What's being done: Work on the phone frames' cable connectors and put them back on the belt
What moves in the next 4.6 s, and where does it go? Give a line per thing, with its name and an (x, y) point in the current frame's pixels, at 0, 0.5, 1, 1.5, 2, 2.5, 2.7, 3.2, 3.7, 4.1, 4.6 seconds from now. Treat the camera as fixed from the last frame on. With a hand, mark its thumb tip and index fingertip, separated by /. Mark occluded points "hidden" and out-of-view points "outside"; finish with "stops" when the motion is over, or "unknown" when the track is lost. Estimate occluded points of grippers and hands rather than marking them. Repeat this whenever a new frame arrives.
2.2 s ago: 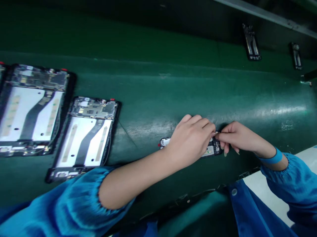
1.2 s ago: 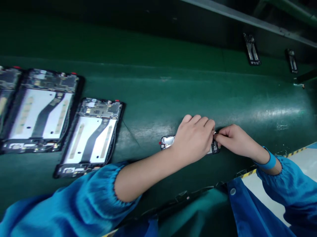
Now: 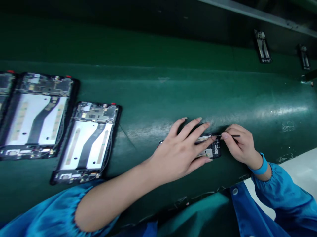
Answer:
phone frame with black flex cable: (190, 148) (190, 147) (194, 148) (192, 148) (191, 148) (192, 149) (192, 150) (197, 154) (204, 153) (212, 152) (217, 156)
thin dark pick tool: (230, 136) (229, 132) (227, 127) (213, 127) (210, 128) (210, 129) (210, 130) (221, 132) (235, 135) hidden hidden
left hand: (160, 158)/(164, 139) (160, 155)/(162, 140) (161, 157)/(162, 142) (127, 135)/(128, 141) (128, 138)/(130, 143) (130, 139)/(132, 142) (134, 138)/(136, 142) (156, 131)/(157, 136) (157, 135)/(157, 134) (161, 134)/(168, 133) (162, 134)/(171, 130)
right hand: (172, 136)/(171, 143) (172, 130)/(173, 142) (163, 137)/(171, 148) (163, 140)/(169, 150) (163, 139)/(169, 150) (163, 139)/(168, 149) (163, 139)/(168, 150) (163, 139)/(166, 148) (180, 121)/(171, 127) (167, 131)/(164, 135) (169, 129)/(180, 140)

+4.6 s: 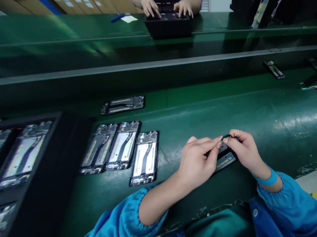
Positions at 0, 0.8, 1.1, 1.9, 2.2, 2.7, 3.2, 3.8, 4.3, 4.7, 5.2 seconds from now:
phone frame with black flex cable: (214, 157) (220, 159) (210, 145) (220, 139) (218, 133) (214, 109) (202, 74) stops
phone frame with black flex cable: (123, 105) (123, 105) (123, 105) (123, 105) (123, 105) (123, 105) (164, 120) (213, 140) (198, 144) (195, 147) (192, 147)
left hand: (168, 144)/(176, 141) (165, 140)/(174, 136) (163, 137)/(169, 132) (166, 135)/(173, 131) (164, 131)/(170, 128) (133, 113)/(130, 105) unknown
right hand: (174, 140)/(185, 148) (172, 136)/(181, 144) (169, 133)/(175, 139) (172, 130)/(181, 136) (170, 127)/(179, 132) (174, 104)/(177, 110) (171, 98)/(172, 95) (175, 101)/(173, 109) (176, 158)/(183, 152) (178, 157)/(186, 155) (178, 152)/(184, 160)

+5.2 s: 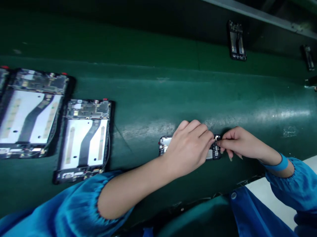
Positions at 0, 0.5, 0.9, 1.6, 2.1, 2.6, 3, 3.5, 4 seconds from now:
thin dark pick tool: hidden hidden hidden hidden hidden hidden (230, 137) (228, 138) (225, 128)
left hand: (162, 139)/(158, 143) (163, 141)/(157, 146) (161, 139)/(157, 144) (159, 135)/(159, 139) (161, 139)/(163, 134) (159, 159)/(166, 140) (159, 159)/(165, 140) (160, 158)/(164, 140) (161, 156)/(162, 141)
right hand: (166, 144)/(172, 154) (164, 142)/(171, 152) (165, 142)/(171, 151) (164, 143)/(171, 150) (176, 142)/(170, 149) (166, 160)/(170, 162) (171, 140)/(175, 151) (172, 136)/(173, 145) (165, 137)/(175, 146)

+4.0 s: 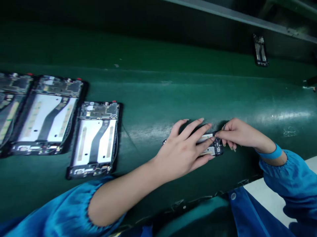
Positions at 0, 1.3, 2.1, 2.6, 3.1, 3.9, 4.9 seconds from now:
phone frame with black flex cable: (193, 146) (191, 146) (195, 152) (201, 156) (216, 148) (216, 91) (237, 72)
thin dark pick tool: (223, 127) (206, 128) hidden hidden hidden hidden hidden
left hand: (162, 155)/(163, 140) (131, 139)/(131, 141) (155, 130)/(158, 136) (152, 134)/(151, 137) (163, 127)/(165, 126) (144, 111)/(145, 95) (148, 121)/(152, 112)
right hand: (166, 137)/(175, 146) (163, 139)/(171, 147) (164, 138)/(170, 147) (165, 136)/(170, 145) (164, 126)/(169, 134) (172, 72)/(173, 81) unknown

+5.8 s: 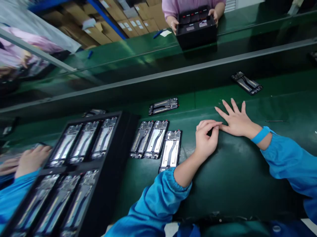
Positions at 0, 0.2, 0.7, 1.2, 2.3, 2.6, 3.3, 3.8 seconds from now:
left hand: (167, 127)/(172, 126) (165, 125)/(167, 119) (208, 178)/(199, 137) (199, 176)/(214, 138) (172, 149)/(163, 128) unknown
right hand: (165, 128)/(165, 110) (167, 143)/(166, 121) (175, 177)/(158, 140) (163, 161)/(154, 135) (180, 151)/(179, 131) (184, 159)/(182, 137) (176, 149)/(171, 121) (178, 149)/(175, 127)

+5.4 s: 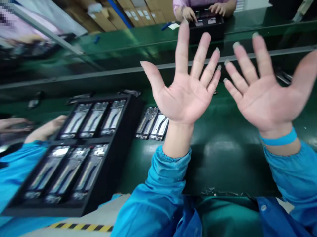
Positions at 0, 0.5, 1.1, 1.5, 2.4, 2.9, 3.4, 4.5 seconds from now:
phone frame with black flex cable: (188, 95) (188, 95) (188, 95) (206, 96) (211, 95) (216, 136) (218, 147) (215, 149)
thin dark pick tool: hidden hidden hidden (259, 121) (264, 115) (268, 119) (276, 120) hidden
left hand: (114, 40)/(152, 21) (91, 58)/(145, 26) (153, 82)/(152, 83) (156, 100)/(148, 88) (158, 91)/(154, 92) (173, 136)/(179, 126) (181, 139)/(179, 134) (182, 138)/(180, 142)

